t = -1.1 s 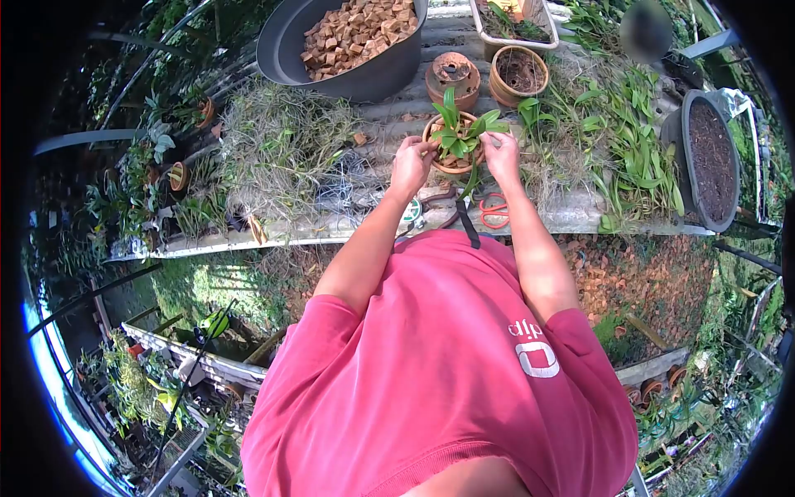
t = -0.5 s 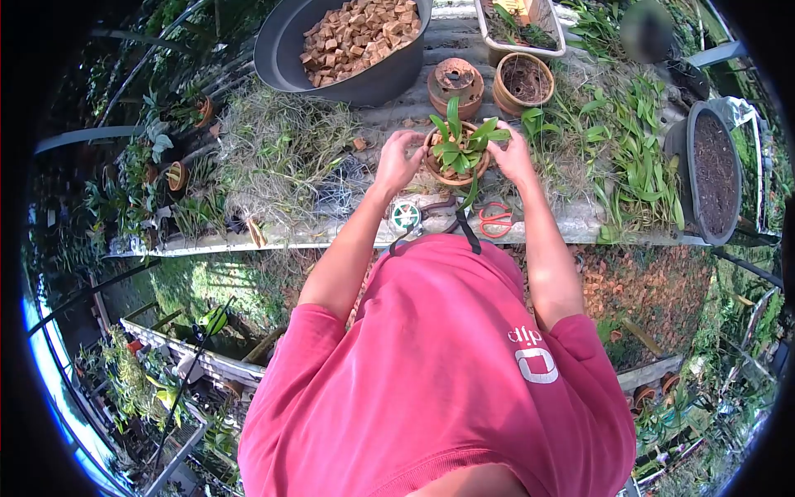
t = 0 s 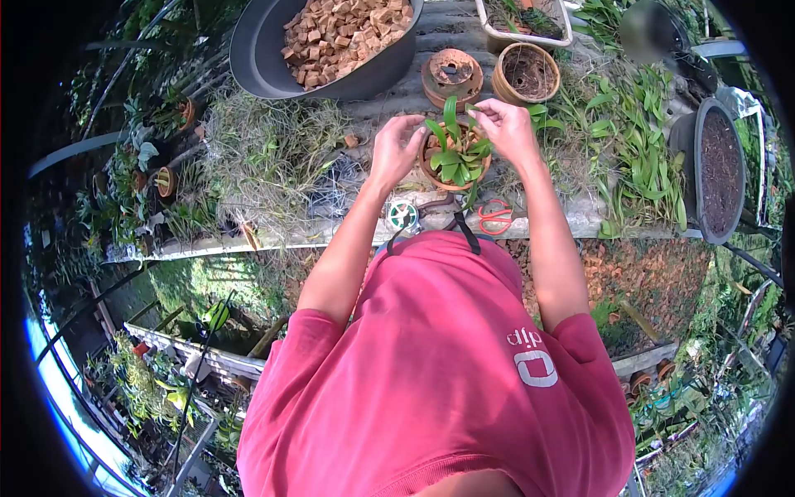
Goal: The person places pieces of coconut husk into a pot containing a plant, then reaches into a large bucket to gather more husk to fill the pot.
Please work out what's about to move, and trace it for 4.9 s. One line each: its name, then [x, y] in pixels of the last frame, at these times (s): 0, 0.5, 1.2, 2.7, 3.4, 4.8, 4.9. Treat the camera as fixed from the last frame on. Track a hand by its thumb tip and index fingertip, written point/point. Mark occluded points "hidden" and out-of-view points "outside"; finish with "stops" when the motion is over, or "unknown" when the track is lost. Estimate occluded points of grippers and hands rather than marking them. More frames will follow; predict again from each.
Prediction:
left hand: [422, 131]/[421, 119] [427, 124]/[428, 114] [447, 146]/[458, 134] [443, 158]/[448, 142] [442, 162]/[446, 148] [438, 148]/[445, 135] [441, 148]/[448, 135]
right hand: [473, 116]/[475, 108] [469, 116]/[468, 111] [483, 150]/[466, 135] [465, 137]/[456, 136] [463, 144]/[459, 138] [464, 138]/[458, 127] [463, 138]/[461, 127]

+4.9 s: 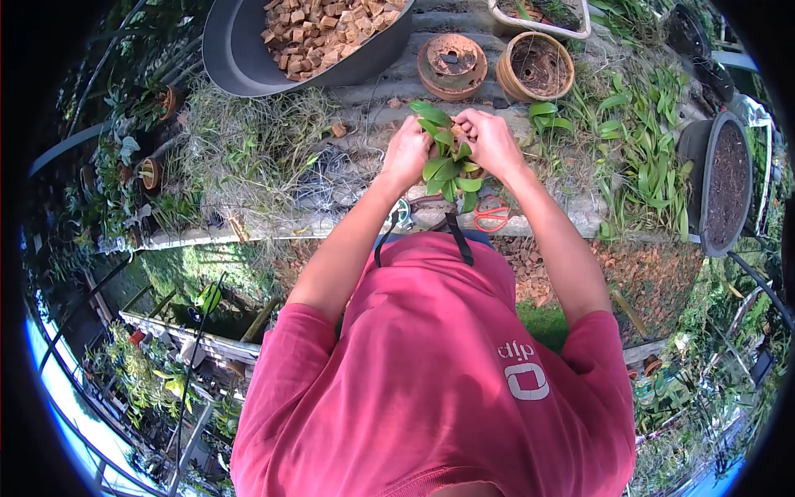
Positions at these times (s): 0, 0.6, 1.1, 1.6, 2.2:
right hand: [462, 138]/[460, 125] [471, 139]/[463, 137] [473, 136]/[474, 142] [471, 141]/[479, 136] [488, 136]/[481, 121]

